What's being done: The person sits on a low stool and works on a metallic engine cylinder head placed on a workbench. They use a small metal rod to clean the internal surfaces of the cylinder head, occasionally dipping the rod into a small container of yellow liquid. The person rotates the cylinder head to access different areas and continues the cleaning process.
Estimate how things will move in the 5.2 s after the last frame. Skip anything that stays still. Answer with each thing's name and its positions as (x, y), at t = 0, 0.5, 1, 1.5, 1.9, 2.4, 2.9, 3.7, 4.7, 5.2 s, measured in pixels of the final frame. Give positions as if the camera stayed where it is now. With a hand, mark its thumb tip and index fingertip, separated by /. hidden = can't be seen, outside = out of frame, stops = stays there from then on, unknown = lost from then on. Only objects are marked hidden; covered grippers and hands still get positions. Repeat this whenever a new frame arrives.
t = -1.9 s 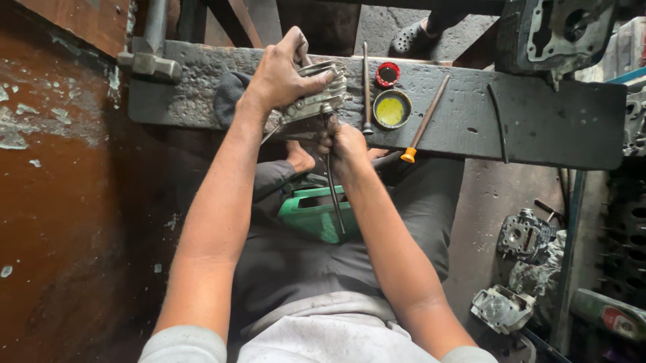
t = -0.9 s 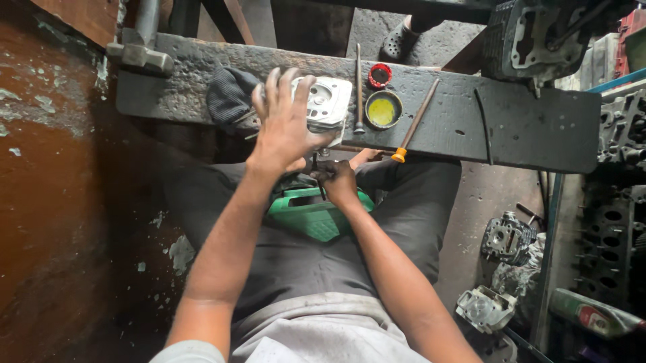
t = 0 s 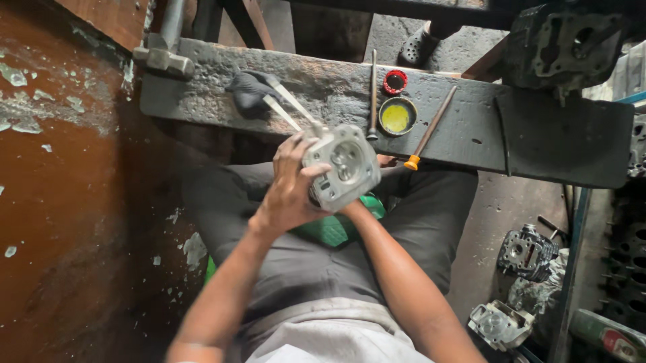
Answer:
silver cylinder head with two studs: (341, 167) (338, 155) (326, 149) (330, 146) (328, 151) (323, 152) (291, 128) (292, 107) (302, 110) (301, 104)
thin black rubber hose: hidden hidden hidden hidden hidden hidden hidden (324, 159) (318, 182) (313, 178)
left hand: (338, 202)/(326, 161) (306, 180)/(330, 139) (303, 176)/(307, 118) (328, 176)/(304, 123) (321, 184)/(304, 130) (299, 181)/(305, 127) (266, 161)/(275, 107) (294, 120)/(237, 79) (290, 149)/(281, 66) (289, 139)/(282, 55)
right hand: (313, 179)/(316, 162) (313, 178)/(310, 164) (316, 179)/(310, 169) (313, 171)/(310, 158) (310, 161)/(309, 146) (305, 161)/(306, 145) (313, 162)/(313, 151) (318, 164)/(317, 160) (310, 176)/(312, 181) (308, 175)/(308, 167)

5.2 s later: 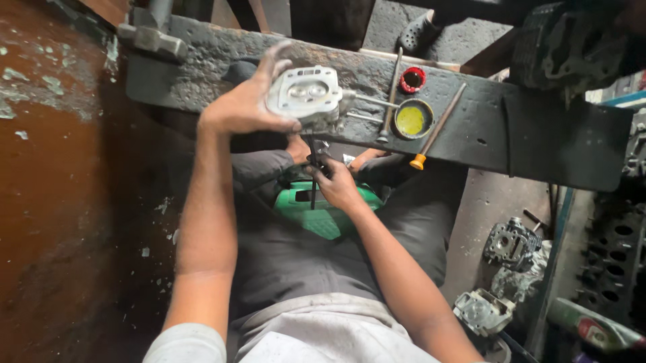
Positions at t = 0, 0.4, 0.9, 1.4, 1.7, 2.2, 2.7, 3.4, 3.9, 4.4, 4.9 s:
silver cylinder head with two studs: (306, 97) (306, 104) (302, 108) (301, 108) (300, 108) (296, 114) stops
thin black rubber hose: (315, 173) (322, 159) (318, 160) (315, 161) (314, 158) (312, 164) (304, 166) stops
long steel punch rod with flared end: (392, 96) (392, 96) (392, 96) (392, 96) (392, 96) (392, 96) (392, 96) (387, 102) (404, 188) (478, 124) (471, 120)
left hand: (293, 136)/(288, 43) (294, 147)/(276, 56) (305, 138)/(253, 94) (307, 138)/(253, 95) (301, 140)/(244, 100) (259, 152)/(250, 138) (282, 145)/(252, 123) (277, 146)/(253, 123) (277, 145)/(256, 124) (264, 154)/(247, 136) (256, 153)/(266, 146)
right hand: (309, 170)/(310, 161) (310, 163)/(318, 154) (315, 163)/(316, 149) (313, 165)/(310, 148) (316, 163)/(314, 151) (311, 166)/(311, 152) (306, 171)/(315, 156) (377, 137)/(390, 139) (414, 227)/(425, 227) (468, 157)/(483, 161) (332, 167)/(327, 170)

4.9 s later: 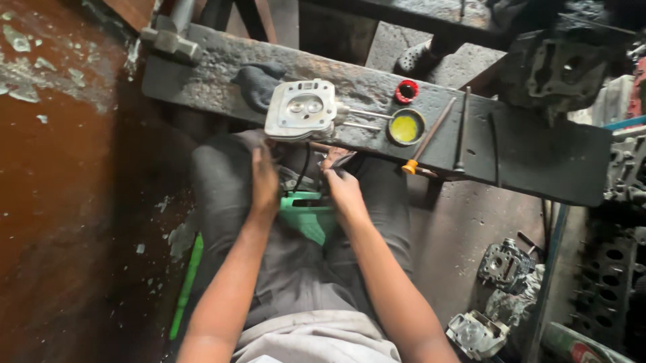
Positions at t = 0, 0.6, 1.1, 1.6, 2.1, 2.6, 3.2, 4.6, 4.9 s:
left hand: (262, 149)/(271, 145) (307, 162)/(317, 166) (306, 166)/(315, 168) (305, 172)/(316, 173) (310, 179)/(322, 182) (309, 175)/(318, 177) (311, 163)/(316, 163) (307, 174)/(317, 173) (311, 160)/(318, 159)
right hand: (332, 170)/(327, 173) (326, 150)/(314, 150) (326, 153)/(314, 154) (334, 147)/(322, 149) (340, 145)/(329, 147) (324, 155)/(321, 151) (327, 166)/(321, 172) (331, 155)/(323, 152) (321, 174)/(318, 173)

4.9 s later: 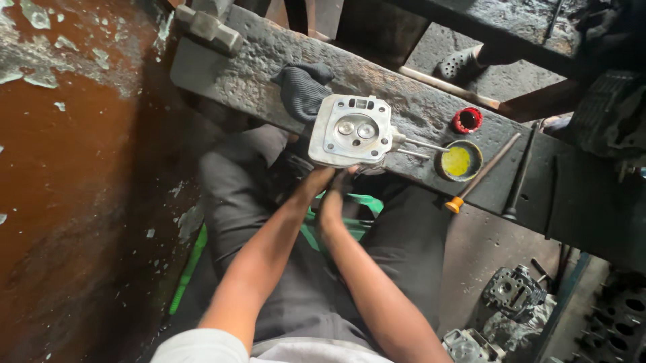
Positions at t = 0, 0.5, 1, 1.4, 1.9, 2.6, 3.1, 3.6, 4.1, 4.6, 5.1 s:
silver cylinder head with two studs: (352, 132) (352, 132) (352, 132) (352, 132) (352, 132) (349, 121) (354, 120) stops
left hand: (334, 158)/(341, 156) (328, 162)/(334, 158) (330, 173)/(337, 169) (331, 164)/(336, 161) (332, 174)/(339, 172) (358, 146)/(305, 99) (365, 147)/(320, 93) (371, 158)/(349, 96) (372, 159)/(358, 115) stops
right hand: (342, 172)/(337, 170) (347, 165)/(342, 168) (348, 165)/(339, 164) (348, 165)/(339, 165) (362, 154)/(351, 154) (339, 177)/(337, 161) (342, 175)/(341, 157) (340, 162)/(344, 154) (344, 162)/(342, 154) (344, 159)/(344, 149) (342, 156)/(340, 156)

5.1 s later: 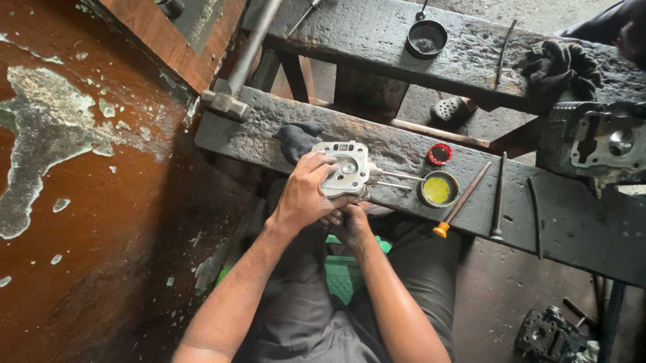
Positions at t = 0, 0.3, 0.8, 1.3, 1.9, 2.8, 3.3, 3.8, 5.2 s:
silver cylinder head with two studs: (339, 169) (337, 171) (337, 172) (330, 175) stops
left hand: (350, 200)/(336, 167) (350, 201)/(332, 160) (357, 199)/(315, 137) (340, 198)/(278, 165) (314, 206)/(323, 203) (329, 216)/(337, 213) (328, 207)/(335, 205) (329, 210)/(336, 207) (331, 224)/(343, 223)
right hand: (336, 202)/(334, 202) (337, 212)/(333, 208) (333, 218)/(339, 209) (337, 219)/(337, 208) (340, 199)/(342, 193) (346, 206)/(339, 204) (339, 216)/(334, 215) (339, 216)/(335, 216) (354, 197)/(344, 196)

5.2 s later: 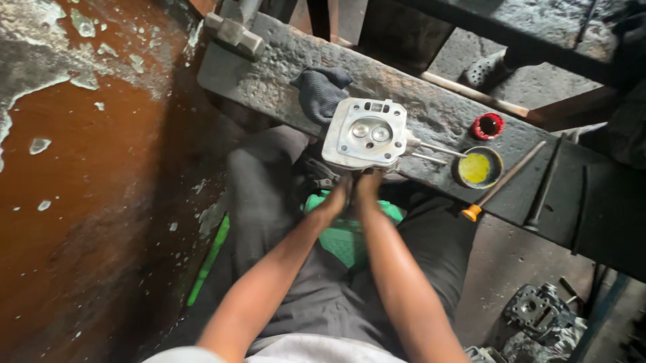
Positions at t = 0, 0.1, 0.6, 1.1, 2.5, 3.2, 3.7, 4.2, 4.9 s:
left hand: (347, 177)/(359, 177) (348, 180)/(360, 178) (350, 177)/(361, 175) (355, 157)/(366, 157) (351, 164)/(357, 159) (351, 181)/(362, 175) (350, 162)/(357, 160) (349, 160)/(355, 157) (352, 177)/(363, 174)
right hand: (377, 151)/(366, 148) (379, 149)/(368, 146) (372, 156)/(365, 156) (364, 168)/(357, 165) (368, 173)/(363, 172) (375, 162)/(370, 159) (370, 171)/(365, 168) (365, 173)/(357, 171) (383, 154)/(370, 155)

